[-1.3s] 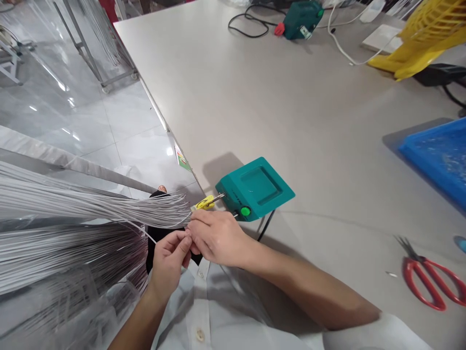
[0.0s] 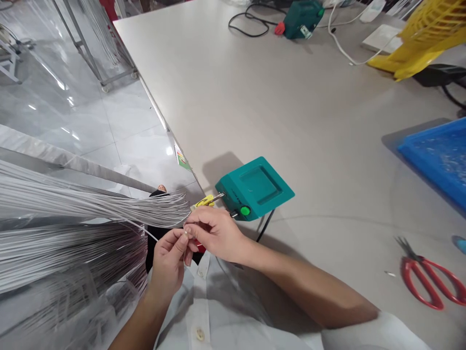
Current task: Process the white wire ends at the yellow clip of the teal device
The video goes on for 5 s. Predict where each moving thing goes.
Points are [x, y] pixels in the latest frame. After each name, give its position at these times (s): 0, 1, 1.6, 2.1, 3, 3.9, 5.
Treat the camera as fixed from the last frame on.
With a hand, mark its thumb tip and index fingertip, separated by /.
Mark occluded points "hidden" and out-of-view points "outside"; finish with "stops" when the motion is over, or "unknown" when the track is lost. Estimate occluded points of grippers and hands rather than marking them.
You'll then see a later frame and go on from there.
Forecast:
single white wire: [185, 231] [186, 231] [187, 230] [183, 227] [195, 227] [183, 231] [192, 246]
left hand: [187, 235]/[189, 241] [190, 237]/[192, 235] [188, 237]/[193, 237] [186, 229]/[187, 225] [196, 221]/[186, 202] [185, 225]/[177, 212] [191, 234]/[191, 223]
right hand: [189, 224]/[190, 235] [191, 232]/[193, 233] [194, 232]/[191, 231] [202, 224]/[204, 223] [215, 197]/[216, 208] [200, 224]/[198, 195] [207, 231]/[196, 223]

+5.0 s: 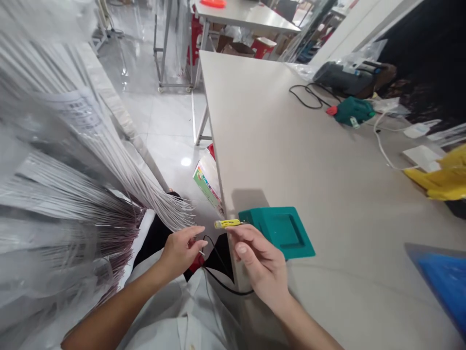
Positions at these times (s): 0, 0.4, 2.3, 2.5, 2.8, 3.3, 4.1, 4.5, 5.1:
bundle of white wires with red tips: [124, 170] [124, 170] [146, 178] [143, 173] [133, 175] [125, 189] [128, 215] [117, 232] [118, 232]
left hand: [204, 241]/[207, 232] [172, 238]/[175, 238] unknown
right hand: [237, 244]/[230, 232] [150, 222]/[164, 183] [182, 231]/[180, 233] [186, 226]/[184, 227] [186, 225]/[183, 225] [174, 246]/[174, 247] [196, 196]/[183, 207] [194, 198]/[190, 203] [180, 213]/[175, 218]

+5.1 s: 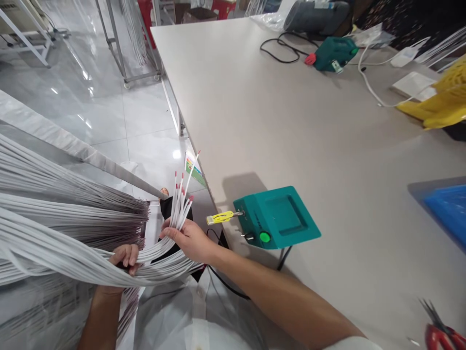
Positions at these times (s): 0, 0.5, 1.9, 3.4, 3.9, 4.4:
bundle of white wires with red tips: [102, 270] [106, 268] [97, 273] [156, 240] [156, 240] [133, 195]
right hand: [165, 230]/[162, 237] [164, 231]/[161, 235] [168, 227]/[165, 233] [97, 235]/[105, 220] unknown

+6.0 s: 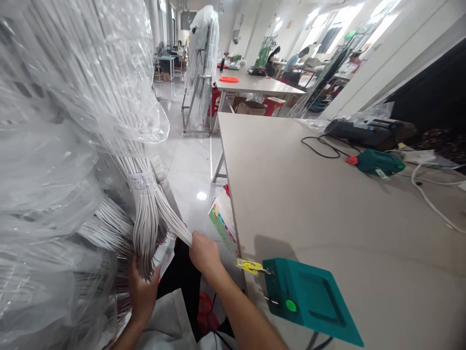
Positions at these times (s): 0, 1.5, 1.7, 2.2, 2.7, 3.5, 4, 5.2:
bundle of white wires with red tips: [149, 214] [140, 262] [155, 247] [172, 259] [177, 262] [175, 251] [172, 250] [183, 249]
left hand: [161, 264]/[146, 254] [149, 278]/[144, 274] [165, 284]/[156, 274] [249, 282]/[246, 279] [245, 298]/[239, 293] [236, 273]/[231, 264] [228, 274]/[226, 269] [229, 287]/[229, 289]
right hand: [197, 244]/[193, 239] [200, 216]/[200, 221] [204, 228]/[205, 229] [213, 282]/[211, 267] [249, 284]/[239, 286] [240, 274]/[233, 278] [242, 282]/[231, 268] [245, 289]/[236, 287]

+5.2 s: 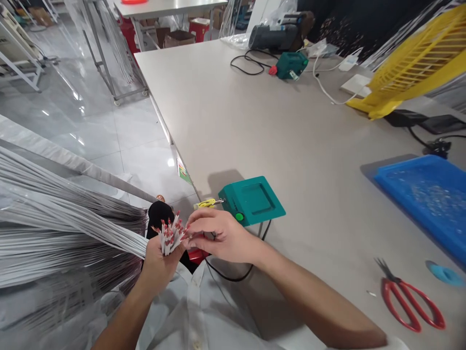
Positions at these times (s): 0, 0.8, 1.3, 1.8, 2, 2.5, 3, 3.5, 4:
left hand: [187, 240]/[189, 241] [184, 244]/[182, 248] [180, 235]/[180, 239] [188, 239]/[188, 244] [185, 238]/[187, 240] [184, 236]/[185, 235] [184, 238]/[185, 238] [194, 243]/[193, 245] [190, 225]/[185, 210]
right hand: [193, 237]/[186, 240] [191, 244]/[189, 250] [182, 232]/[182, 237] [190, 233]/[188, 237] [190, 237]/[194, 237] [203, 233]/[198, 235] [196, 236]/[196, 240] [194, 238]/[193, 243] [218, 207]/[208, 198]

